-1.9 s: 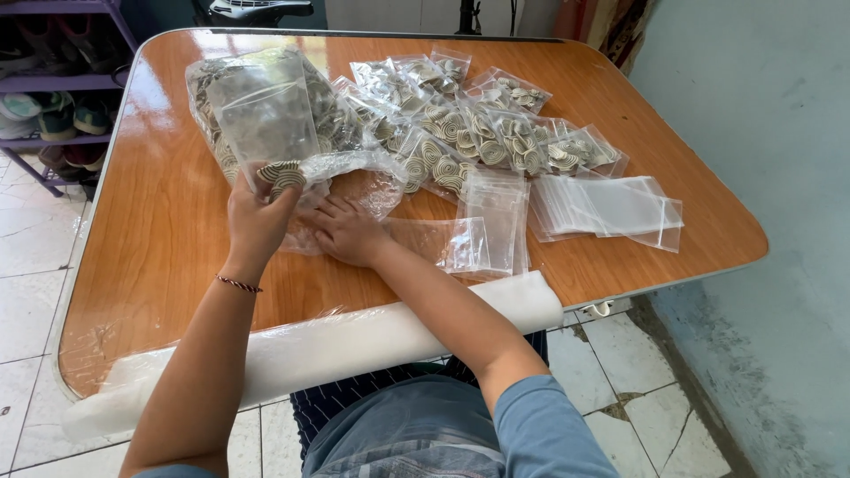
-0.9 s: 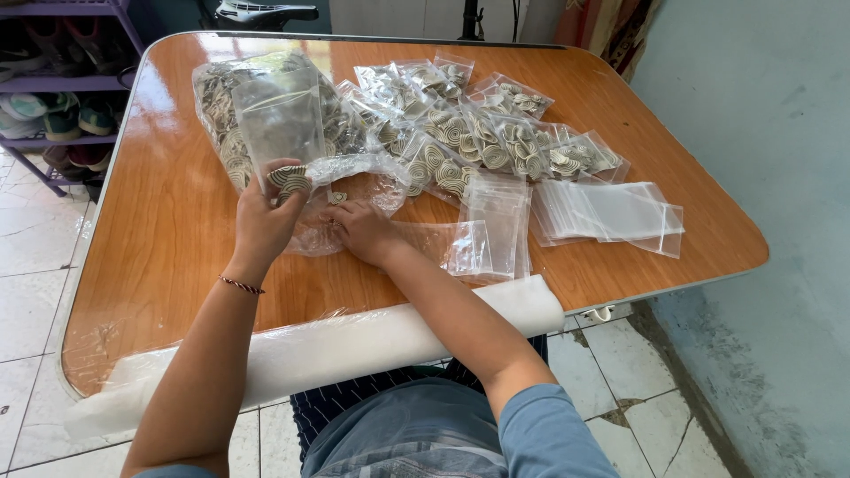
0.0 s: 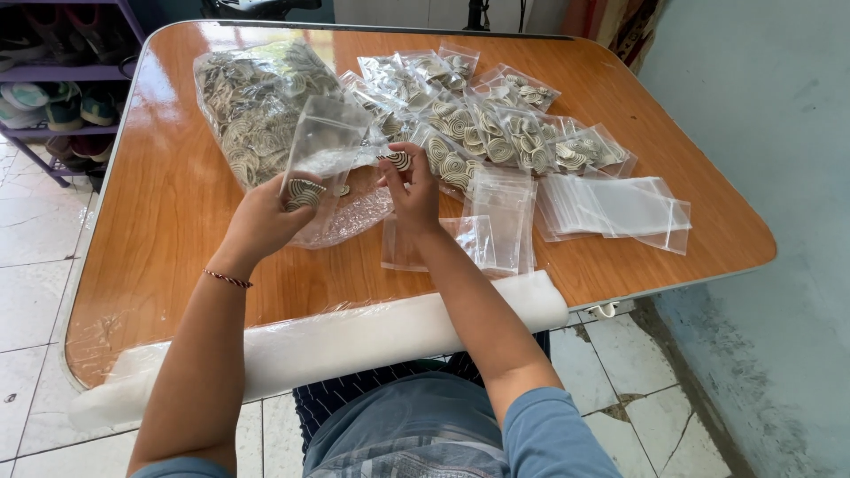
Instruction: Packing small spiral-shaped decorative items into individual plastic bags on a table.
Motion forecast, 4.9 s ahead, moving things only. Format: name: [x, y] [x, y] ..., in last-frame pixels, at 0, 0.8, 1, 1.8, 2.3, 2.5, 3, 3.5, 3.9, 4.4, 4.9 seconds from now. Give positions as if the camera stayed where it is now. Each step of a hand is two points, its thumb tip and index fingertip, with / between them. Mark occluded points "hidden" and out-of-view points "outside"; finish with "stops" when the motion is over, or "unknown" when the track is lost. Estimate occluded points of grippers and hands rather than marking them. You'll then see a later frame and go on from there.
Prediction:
small clear zip bag with spiral pieces: [319, 157] [343, 199] [344, 199] [347, 204] [347, 204] [349, 204] [348, 204] [347, 204] [344, 206] stops
striped spiral piece: [397, 159] [401, 162] [400, 164] [396, 168] [387, 175] [383, 177] [379, 175] [374, 182] [344, 210] stops
left hand: [317, 214]/[312, 188] [319, 239]/[319, 212] [319, 240]/[313, 217] [317, 241]/[314, 221] [316, 244]/[315, 224] [319, 244]/[317, 225] [317, 244]/[318, 222] [316, 243]/[317, 220] [316, 243]/[316, 220] [320, 244]/[318, 225] [316, 240]/[310, 225]
right hand: [388, 164]/[394, 149] [387, 160]/[384, 154] [386, 160]/[384, 154] [386, 166]/[378, 178] [398, 159]/[393, 162] [394, 160]/[391, 165] [393, 163]/[396, 158] [386, 166]/[385, 170] [378, 172]/[379, 174] [385, 168]/[376, 189] [374, 178]/[382, 205]

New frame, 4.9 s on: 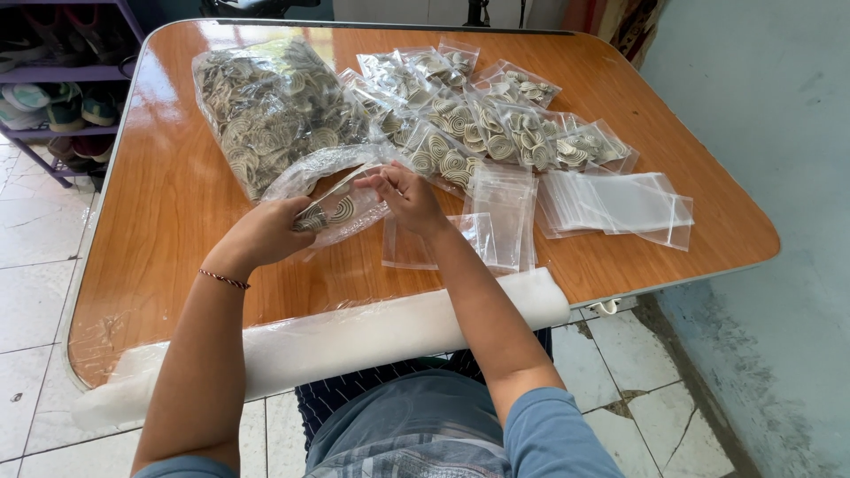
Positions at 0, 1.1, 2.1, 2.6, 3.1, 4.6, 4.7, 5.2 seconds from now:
small clear zip bag with spiral pieces: [340, 203] [350, 185] [334, 180] [326, 175] [326, 174] [308, 165] stops
striped spiral piece: [341, 210] [362, 194] [342, 184] [334, 179] [332, 179] [316, 168] stops
left hand: [317, 239]/[311, 224] [346, 206]/[346, 193] [324, 182]/[332, 177] [316, 178]/[324, 171] [315, 177]/[323, 169] [297, 171]/[307, 159] stops
right hand: [374, 176]/[382, 203] [381, 171]/[370, 171] [396, 162]/[358, 181] [345, 215]/[350, 192] [342, 216]/[344, 200] [321, 209]/[329, 201] [324, 207]/[330, 201] [332, 193]/[336, 190]

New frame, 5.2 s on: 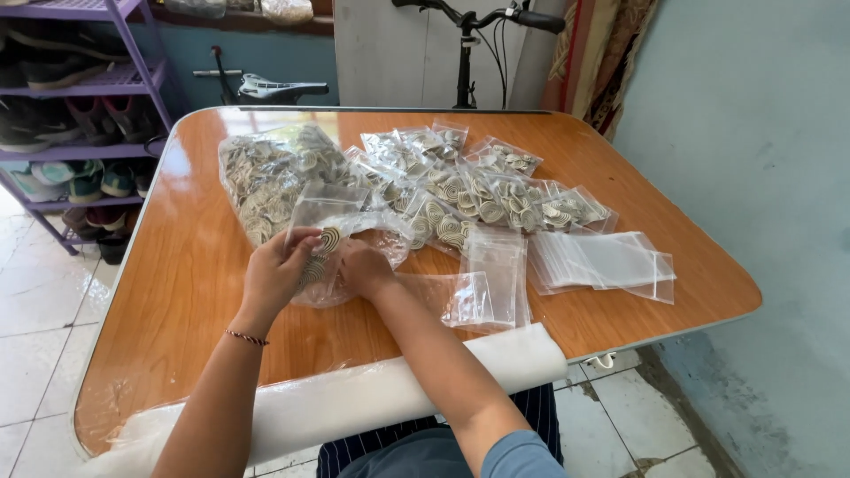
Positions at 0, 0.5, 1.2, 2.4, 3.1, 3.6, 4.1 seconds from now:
small clear zip bag with spiral pieces: [321, 235] [325, 267] [330, 268] [339, 274] stops
striped spiral piece: [328, 239] [329, 266] [330, 269] [333, 271] [330, 270] [337, 271] [340, 274]
striped spiral piece: hidden hidden [400, 217] [387, 233] [382, 232] [376, 229] [356, 242]
left hand: [312, 241]/[320, 231] [313, 263]/[326, 253] [315, 270]/[329, 259] [319, 270]/[331, 260] [317, 269]/[329, 259] [324, 273]/[334, 265] [330, 273]/[338, 264]
right hand: [337, 261]/[341, 258] [358, 255]/[359, 249] [401, 225]/[406, 206] [378, 237]/[383, 227] [373, 241]/[377, 217] [378, 234]/[386, 223] [375, 243]/[365, 238]

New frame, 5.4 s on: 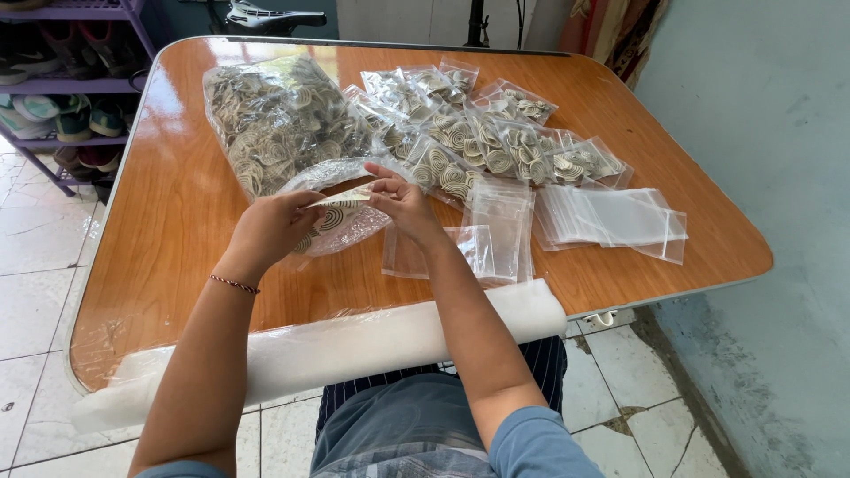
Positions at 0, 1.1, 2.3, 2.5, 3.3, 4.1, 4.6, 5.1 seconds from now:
small clear zip bag with spiral pieces: [332, 212] [333, 223] [334, 221] [333, 219] [296, 175] [332, 198] [338, 203] [320, 196]
striped spiral piece: [331, 218] [333, 224] [334, 233] [333, 231] [316, 186] hidden hidden hidden
striped spiral piece: [345, 197] [330, 195] [329, 208] [328, 206] [285, 167] [327, 199] hidden hidden
left hand: [320, 213]/[324, 199] [325, 213]/[324, 212] [335, 230]/[323, 215] [335, 231]/[323, 211] [316, 179]/[304, 167] [329, 186]/[334, 179] [347, 205]/[344, 184] [324, 192]/[319, 176]
right hand: [361, 201]/[362, 196] [350, 205]/[348, 184] [349, 203]/[343, 193] [347, 201]/[345, 187] [343, 203]/[340, 190] [343, 200]/[344, 190] [346, 195]/[345, 189] [364, 184]/[343, 193]

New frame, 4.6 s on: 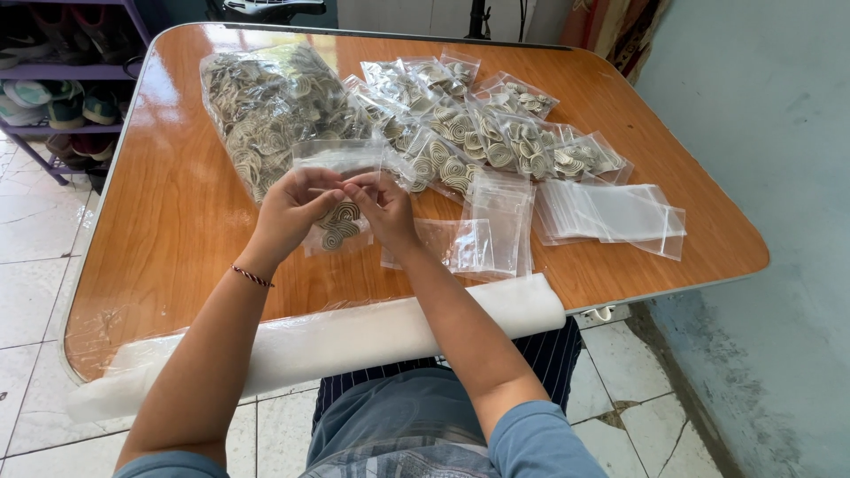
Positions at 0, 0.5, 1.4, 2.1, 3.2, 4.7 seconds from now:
small clear zip bag with spiral pieces: [337, 195] [319, 188] [308, 182] [307, 182] [306, 183] [297, 176]
left hand: [347, 197]/[343, 176] [323, 183]/[319, 168] [314, 175]/[304, 154] [316, 175]/[306, 155] [312, 176]/[302, 154] [305, 167]/[298, 151]
right hand: [346, 188]/[345, 181] [364, 177]/[342, 185] [349, 224]/[335, 208] [341, 213]/[343, 195] [329, 201]/[341, 186] [348, 198]/[345, 182]

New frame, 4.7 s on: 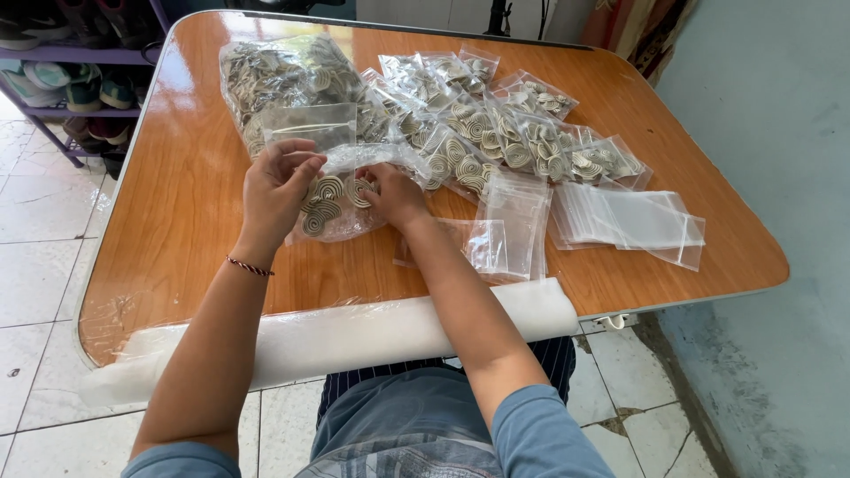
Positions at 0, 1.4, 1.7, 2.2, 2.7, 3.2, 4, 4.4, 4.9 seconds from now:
small clear zip bag with spiral pieces: [313, 170] [331, 220] [334, 219] [338, 217] stops
round striped spiral piece: [360, 191] [377, 170] [386, 164] [384, 169] [381, 171] [372, 169] [363, 176] [360, 176] [352, 173]
left hand: [322, 161]/[315, 145] [337, 205]/[338, 183] [343, 208]/[345, 186] [341, 208]/[343, 188] [342, 204]/[341, 186] [342, 200]/[339, 183] [346, 200]/[345, 184] [344, 201]/[342, 183] [341, 200]/[341, 173]
right hand: [361, 193]/[359, 177] [378, 165]/[373, 159] [394, 162]/[383, 154] [376, 169]/[375, 160] [374, 171]/[384, 165] [383, 166]/[382, 160] [381, 169]/[380, 161] [380, 170]/[377, 164] [372, 175]/[375, 163]

